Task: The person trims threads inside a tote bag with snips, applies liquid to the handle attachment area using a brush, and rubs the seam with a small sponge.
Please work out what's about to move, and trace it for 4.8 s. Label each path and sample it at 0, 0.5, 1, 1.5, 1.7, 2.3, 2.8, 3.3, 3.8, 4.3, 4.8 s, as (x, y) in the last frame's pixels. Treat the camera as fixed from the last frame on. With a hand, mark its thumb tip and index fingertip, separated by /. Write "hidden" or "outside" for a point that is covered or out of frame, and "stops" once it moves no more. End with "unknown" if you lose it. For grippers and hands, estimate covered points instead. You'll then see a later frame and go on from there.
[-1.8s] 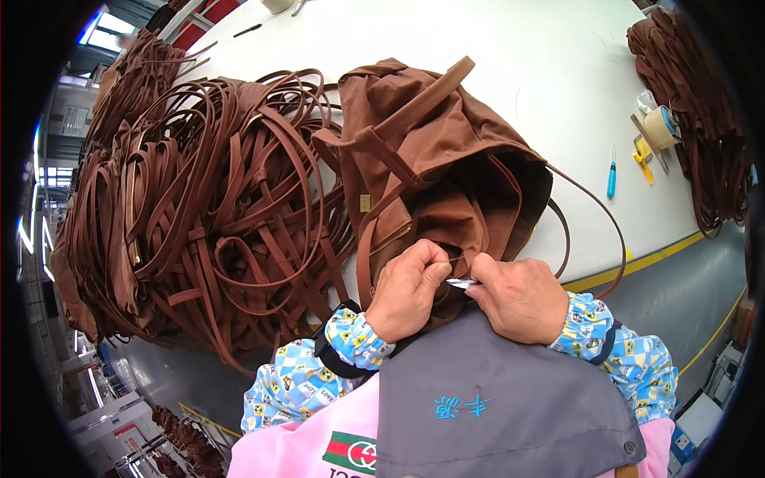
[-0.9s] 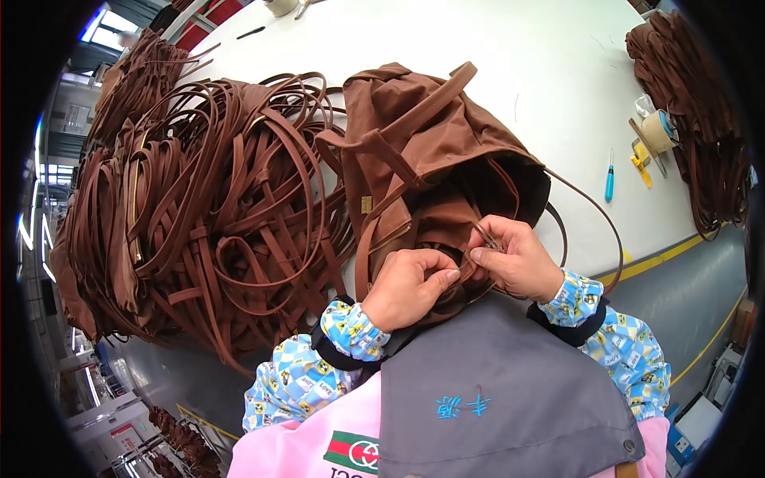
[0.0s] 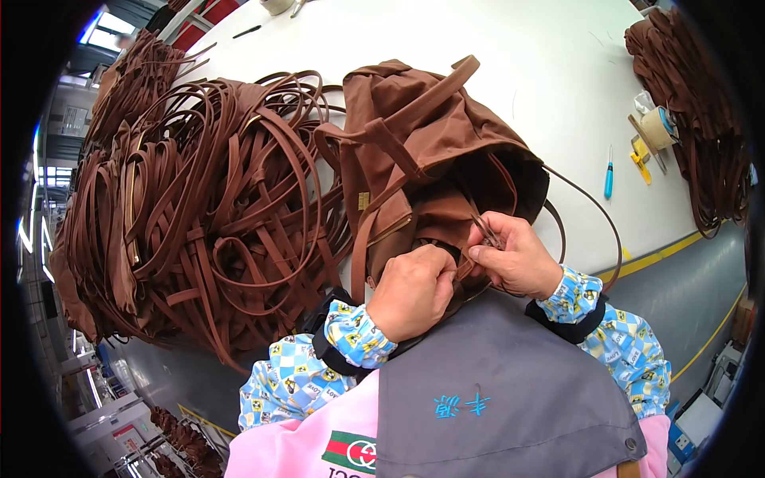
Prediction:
brown tote bag: (440, 191) (438, 191) (437, 191) (439, 190) (440, 189) (433, 189) (432, 190) (432, 186) (436, 185) (437, 179) (431, 178)
metal thread snips: (488, 233) (488, 231) (491, 231) (491, 230) (491, 230) (470, 262) (459, 270) (509, 244) (487, 228) (488, 235) (486, 228)
left hand: (447, 274)/(448, 270) (435, 264)/(433, 261) (437, 251)/(441, 253) (463, 268)/(455, 263) (458, 263)/(448, 262) (442, 255)/(439, 261) (441, 254)/(438, 261) (322, 348)/(311, 356) (336, 301)/(324, 299) (453, 319)/(456, 289) (447, 319)/(457, 294)
right hand: (469, 250)/(472, 244) (470, 249)/(473, 244) (472, 247)/(476, 242) (473, 247)/(475, 242) (473, 248)/(475, 241) (487, 272)/(493, 262) (490, 275)/(489, 272) (515, 253)/(524, 242) (469, 235)/(468, 225) (470, 251)/(477, 234) (471, 253)/(479, 237)

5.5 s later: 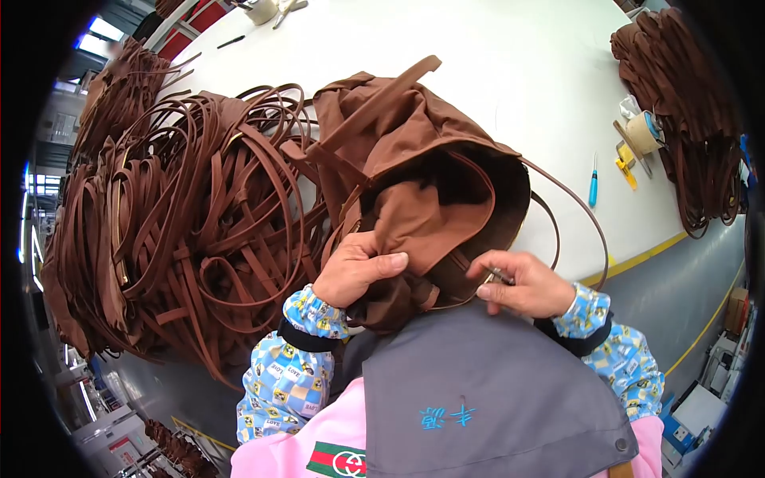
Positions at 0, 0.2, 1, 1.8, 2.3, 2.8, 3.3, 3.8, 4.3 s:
brown tote bag: (421, 197) (417, 182) (479, 190) (474, 186) (456, 221) (444, 234) (448, 220) (452, 213) (449, 213)
metal thread snips: (497, 275) (504, 260) (611, 245) (584, 271) (606, 199) (608, 218) (625, 232) (534, 280) (506, 285)
left hand: (402, 259)/(406, 261) (374, 231)/(400, 192) (502, 321)/(524, 254) (428, 220)/(411, 189) (371, 285)/(393, 249) (366, 258)/(367, 246) (271, 322)/(253, 299) (402, 211)/(390, 200) (262, 266)/(243, 237)
right hand: (478, 294)/(473, 283) (480, 275)/(482, 257) (598, 239)/(603, 222) (559, 271)/(572, 244) (592, 205)/(604, 196) (595, 216)/(602, 211) (601, 220)/(608, 218) (515, 283)/(518, 264) (490, 291)/(484, 251)

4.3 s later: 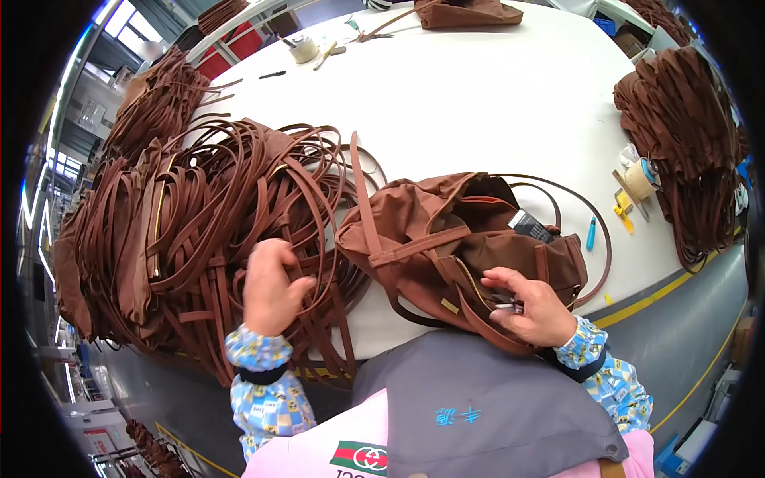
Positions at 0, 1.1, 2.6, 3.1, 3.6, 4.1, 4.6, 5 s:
brown tote bag: (464, 252) (448, 265) (475, 304) (515, 306) (512, 308) (508, 283) (493, 261) (488, 265)
metal thread snips: (509, 307) (487, 246) hidden (545, 222) (538, 225) (618, 276) (515, 344) (498, 326)
left hand: (302, 280)/(290, 252) (406, 301)/(419, 231) (430, 311)/(441, 294) (539, 392)/(548, 308) (548, 388)/(548, 315) (472, 290)/(474, 276) (461, 257)/(440, 251) (442, 285)/(414, 251)
right hand: (496, 312)/(492, 280) (495, 246)/(482, 232) (549, 306)/(548, 304) (529, 247)/(532, 228) (522, 252)/(526, 231) (583, 282)/(597, 279) (513, 356)/(507, 346) (492, 347)/(488, 333)

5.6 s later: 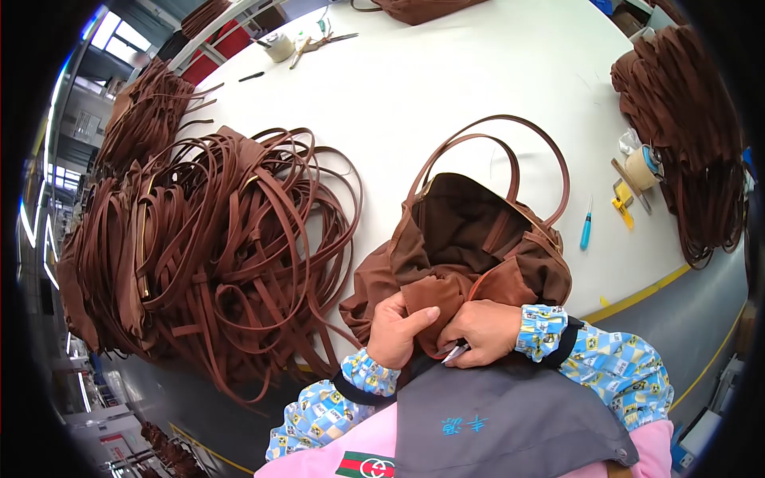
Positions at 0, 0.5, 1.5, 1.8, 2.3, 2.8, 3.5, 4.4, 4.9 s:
brown tote bag: (460, 265) (462, 259) (449, 252) stops
metal thread snips: (457, 350) (448, 350) (456, 288) (454, 286) (453, 282) (468, 291) (467, 290) (456, 289) (465, 272)
left hand: (435, 308)/(438, 286) (426, 331)/(437, 302) (429, 313)/(439, 305) (431, 313)/(439, 307) (433, 312)/(441, 305) (446, 316)/(448, 305) (451, 316)/(449, 306) (431, 309)/(443, 304) (432, 310)/(443, 305)
right hand: (451, 364)/(447, 350) (451, 351)/(450, 347) (456, 298)/(459, 272) (455, 293)/(458, 272) (450, 291)/(458, 271) (453, 301)/(456, 300) (458, 298)/(461, 296) (457, 300)/(462, 277) (458, 280)/(462, 266)

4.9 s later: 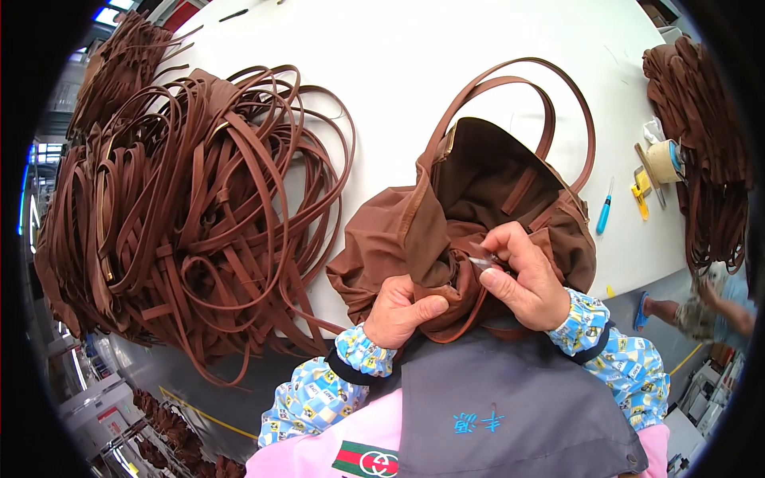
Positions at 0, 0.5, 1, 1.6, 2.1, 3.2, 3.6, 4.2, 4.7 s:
brown tote bag: (464, 229) (464, 229) (464, 230) (469, 226) (490, 223) (518, 250) (516, 245) (510, 238) (507, 235)
metal thread snips: (491, 262) (471, 286) (481, 263) (473, 273) (484, 264) (558, 286) (577, 290) (577, 266) (572, 264)
left hand: (443, 301)/(455, 293) (443, 301)/(458, 290) (446, 300)/(457, 292) (445, 303)/(446, 295) (407, 276)/(399, 265) (489, 223)/(480, 209) (546, 298)/(529, 295) (546, 282)/(524, 283) (540, 279)/(519, 279)
right hand: (483, 272)/(487, 252) (472, 296)/(484, 280) (481, 273)/(489, 267) (458, 279)/(469, 273) (468, 269)/(479, 269) (535, 288)/(541, 264) (559, 298)/(560, 277) (564, 286)/(555, 268) (555, 281)/(548, 266)

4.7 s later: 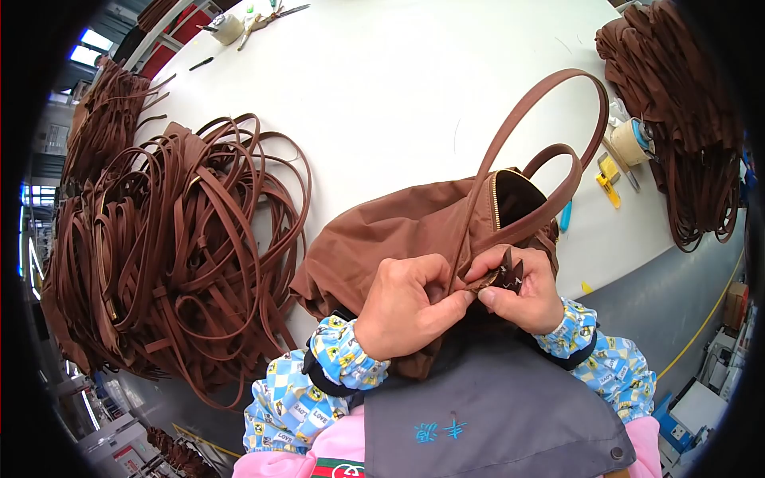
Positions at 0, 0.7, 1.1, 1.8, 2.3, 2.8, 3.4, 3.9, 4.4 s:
brown tote bag: (426, 255) (426, 253) (426, 252) (470, 252) (478, 250) (489, 227) (490, 228) (448, 242) (421, 259)
metal thread snips: (508, 272) (491, 249) (484, 242) (579, 251) (586, 237) stops
wooden-handled brush: (620, 164) (620, 164) (620, 164) (620, 164) (620, 164) (616, 164) (672, 155) (679, 155) (553, 315)
left hand: (464, 292)/(444, 294) (444, 276)/(449, 279) (448, 267)/(426, 231) (463, 277)/(490, 278) (457, 275)/(469, 273) (455, 241)/(481, 236) (450, 232)/(459, 229) (475, 270)/(471, 259) (456, 256)/(448, 252)
right hand: (482, 293)/(473, 279) (465, 263)/(462, 270) (461, 255)/(465, 265) (563, 264)/(562, 238) (605, 197)/(610, 186) (623, 182)/(624, 174) (658, 140)/(662, 136) (666, 133)/(667, 132) (503, 302)/(514, 294)

